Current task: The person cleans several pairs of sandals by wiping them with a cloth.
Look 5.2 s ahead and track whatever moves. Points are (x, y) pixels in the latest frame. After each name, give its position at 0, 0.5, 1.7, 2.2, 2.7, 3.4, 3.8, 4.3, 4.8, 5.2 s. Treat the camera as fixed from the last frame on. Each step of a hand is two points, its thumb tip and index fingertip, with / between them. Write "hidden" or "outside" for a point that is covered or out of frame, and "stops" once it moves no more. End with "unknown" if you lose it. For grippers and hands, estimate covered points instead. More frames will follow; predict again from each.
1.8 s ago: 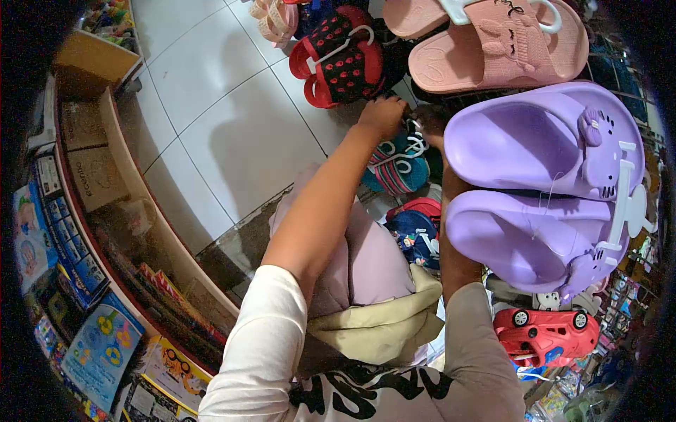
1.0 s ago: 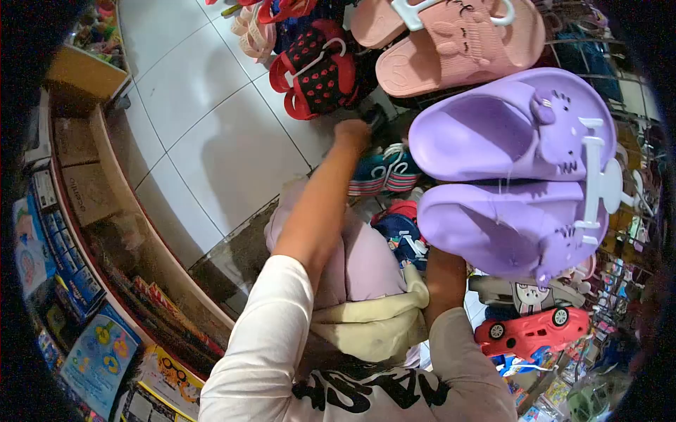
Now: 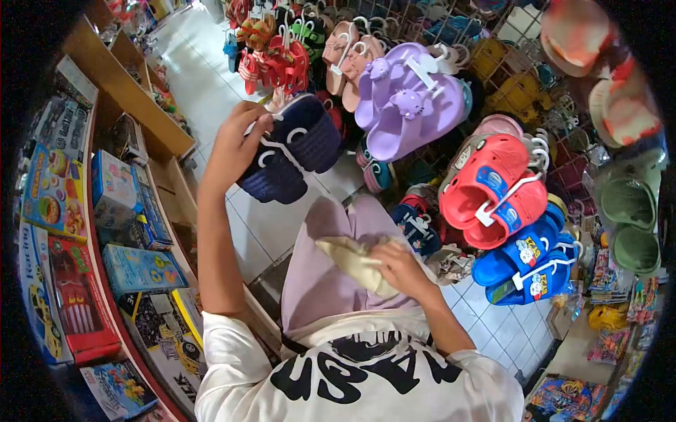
navy blue slide sandal: (309, 132) (347, 178) (348, 211) (348, 212) (358, 211) (364, 216) (365, 215) (364, 220) (357, 215) (357, 216)
navy blue slide sandal: (270, 175) (343, 252) (351, 262) (352, 261) (355, 262) (364, 269) (369, 270) (372, 274) (369, 269) (370, 266)
white plastic sandal hanger: (280, 146) (308, 215) (339, 237) (339, 237) (347, 234) (359, 241) (364, 241) (370, 243) (356, 240) (357, 238)
pale yellow cloth: (359, 264) (341, 314) stops
left hand: (268, 116)/(269, 120) (234, 199)/(252, 193) (300, 228)/(295, 238) (299, 230)/(296, 238) (308, 219)/(306, 222) (318, 229)/(314, 229) (321, 230)/(315, 230) (316, 235)/(314, 232) (311, 233)/(316, 227) (318, 247)/(312, 245)
right hand: (372, 273)/(368, 261) (407, 283)/(411, 271) (364, 269)/(357, 216) (372, 234)/(374, 222) (375, 237)/(368, 224) (391, 239)/(381, 232) (397, 239)/(387, 231) (406, 242)/(397, 235) (388, 231)/(378, 225) (388, 232)/(390, 217)

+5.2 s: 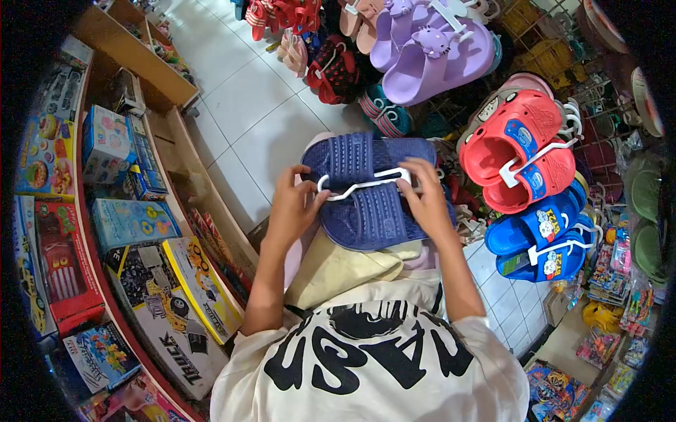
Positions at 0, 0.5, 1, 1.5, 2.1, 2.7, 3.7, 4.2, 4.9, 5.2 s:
navy blue slide sandal: (367, 159) (363, 173) (369, 175) (372, 184) (380, 199) (367, 185) (363, 169) (347, 175) (368, 176) (352, 157)
navy blue slide sandal: (378, 216) (385, 224) (376, 228) (316, 281) (372, 269) stops
white plastic sandal hanger: (365, 184) (366, 196) (372, 197) (369, 207) (369, 211) (376, 206) (375, 197) (374, 219) (392, 120) (384, 130)
left hand: (320, 192)/(315, 189) (319, 205)/(313, 206) (325, 188)/(320, 184) (324, 193)/(318, 194) (333, 200)/(324, 194) (342, 205)/(331, 208) (349, 185)/(343, 188) (342, 189)/(336, 194) (352, 138)/(348, 131) (343, 157)/(337, 146)
right hand: (400, 180)/(403, 164) (394, 211)/(397, 207) (358, 226)/(368, 224) (312, 267)/(322, 266) (384, 274)/(373, 249) (356, 160)/(364, 148) (365, 149)/(373, 145) (350, 172)/(351, 164) (390, 131)/(386, 123) (389, 118)/(390, 113)

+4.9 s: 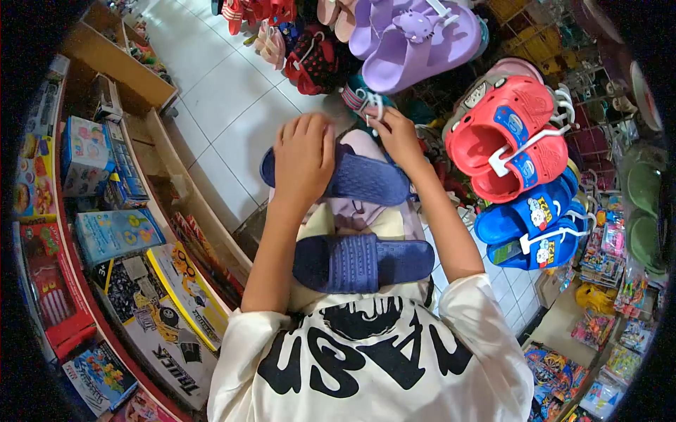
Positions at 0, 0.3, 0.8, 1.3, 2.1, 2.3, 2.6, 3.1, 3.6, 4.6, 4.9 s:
navy blue slide sandal: (346, 175) (330, 153) (326, 127) (371, 191) (371, 191) (371, 191) (371, 191) (371, 191) (371, 191) (339, 168) (352, 170)
navy blue slide sandal: (362, 263) (362, 263) (362, 263) (352, 259) (331, 238) stops
pale yellow cloth: (384, 224) (384, 224) (384, 224) (384, 224) (322, 215) (333, 211) (338, 215) (419, 200) (447, 256) (396, 240) (404, 248)
left hand: (331, 131)/(326, 124) (323, 151)/(317, 140) (313, 143)/(311, 129) (299, 272)/(296, 270) (268, 186)/(285, 173) (290, 177)/(299, 173) (275, 173)/(235, 152) (420, 257)/(425, 207) (398, 278)/(409, 261) (338, 181)/(323, 145) (344, 181)/(330, 144)
right hand: (372, 121)/(368, 113) (371, 107)/(372, 102) (372, 112)/(378, 105) (358, 295)/(351, 233) (338, 299)/(370, 204) (368, 253)/(369, 215) (417, 229)/(412, 211) (578, 202)/(588, 188) (478, 234)/(490, 200) (371, 197)/(357, 186) (402, 213)/(390, 201)

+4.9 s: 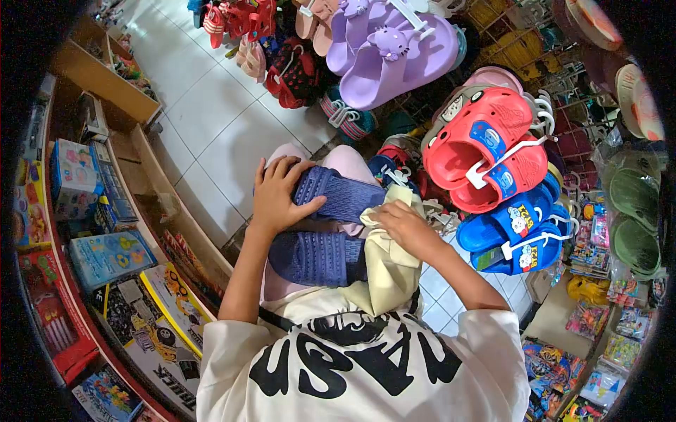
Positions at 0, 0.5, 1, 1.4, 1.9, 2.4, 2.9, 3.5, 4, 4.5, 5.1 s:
navy blue slide sandal: (330, 194) (318, 181) (325, 190) (324, 194) (324, 195) (299, 193) (304, 188) (303, 177) (306, 189) (310, 188) (305, 189)
pale yellow cloth: (389, 258) (382, 248) (386, 254) (387, 254) (391, 258) (371, 247) (370, 242) (373, 236) (374, 240) (377, 243) (380, 241)
left hand: (324, 200)/(310, 165) (319, 192)/(307, 160) (323, 195)/(311, 163) (319, 193)/(304, 163) (321, 195)/(304, 166) (326, 213)/(297, 165) (326, 211)/(295, 163) (325, 205)/(296, 158) (319, 195)/(296, 160) (313, 191)/(295, 164) (307, 182)/(289, 160)
right hand: (383, 228)/(371, 216) (338, 216)/(334, 183) (357, 216)/(346, 195) (378, 214)/(366, 195) (382, 209)/(363, 196) (328, 200)/(311, 190) (332, 180)/(314, 172) (321, 205)/(304, 200) (342, 194)/(330, 164) (347, 218)/(326, 216) (329, 200)/(320, 191)

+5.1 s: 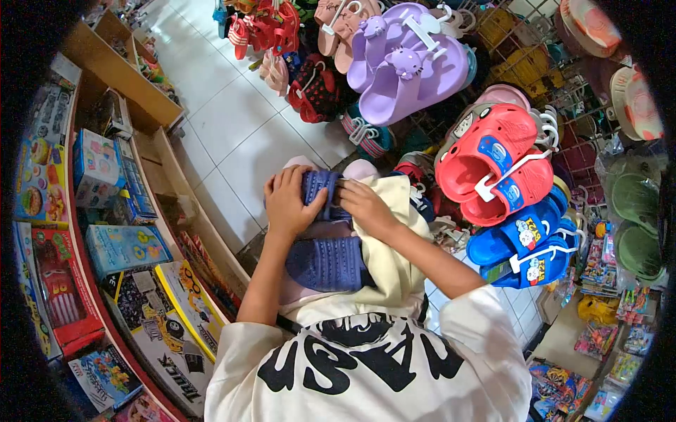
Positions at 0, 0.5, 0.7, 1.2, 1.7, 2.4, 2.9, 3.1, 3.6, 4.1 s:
navy blue slide sandal: (324, 195) (343, 198) (345, 195) (346, 198) (321, 192) (318, 182) (309, 179) (298, 177) stops
pale yellow cloth: (393, 251) (400, 261) (405, 255) (387, 267) (393, 256) (383, 257) (387, 264) (387, 253) (384, 256) (389, 245)
left hand: (326, 192)/(309, 170) (327, 189)/(307, 171) (327, 194)/(303, 175) (336, 194)/(343, 186) (333, 174)/(313, 169) (307, 168)/(297, 169) (298, 166)/(286, 170) (288, 162)/(278, 170) (303, 167)/(293, 173) (298, 189)/(300, 194)
right hand: (346, 210)/(337, 201) (413, 225)/(394, 211) (420, 209)/(412, 187) (350, 234)/(338, 227) (387, 201)/(374, 182) (351, 203)/(342, 188) (342, 232)/(330, 224) (358, 190)/(351, 174) (344, 214)/(330, 210) (330, 210)/(311, 201)

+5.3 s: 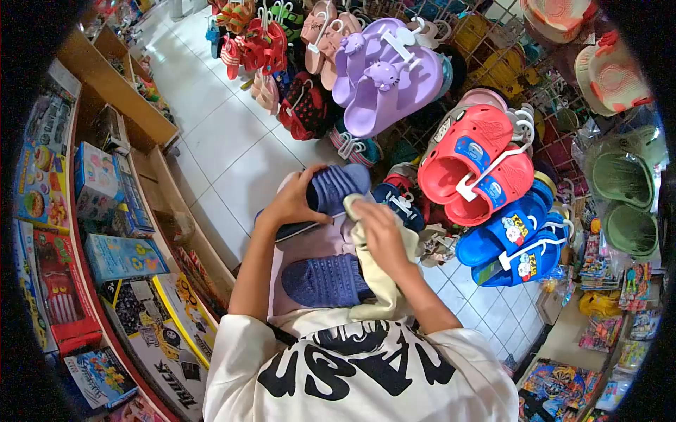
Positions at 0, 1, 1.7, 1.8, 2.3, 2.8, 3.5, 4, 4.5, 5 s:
navy blue slide sandal: (322, 196) (315, 194) (330, 203) (329, 204) (335, 208) (326, 208) (324, 209) (328, 210) (322, 207) (323, 205)
left hand: (328, 221)/(324, 166) (314, 222)/(316, 167) (324, 238)/(340, 191) (321, 237)/(339, 191) (321, 242)/(342, 202) (341, 226)/(333, 199) (340, 224)/(334, 198) (340, 224)/(336, 198) (338, 222)/(333, 197) (339, 219)/(323, 182)
right hand: (366, 225)/(354, 206) (355, 206)/(336, 190) (365, 192)/(353, 179) (364, 193)/(352, 184) (391, 214)/(372, 205) (357, 199)/(351, 184) (356, 196)/(350, 182) (357, 199)/(353, 184) (354, 196)/(350, 181) (354, 199)/(349, 179)

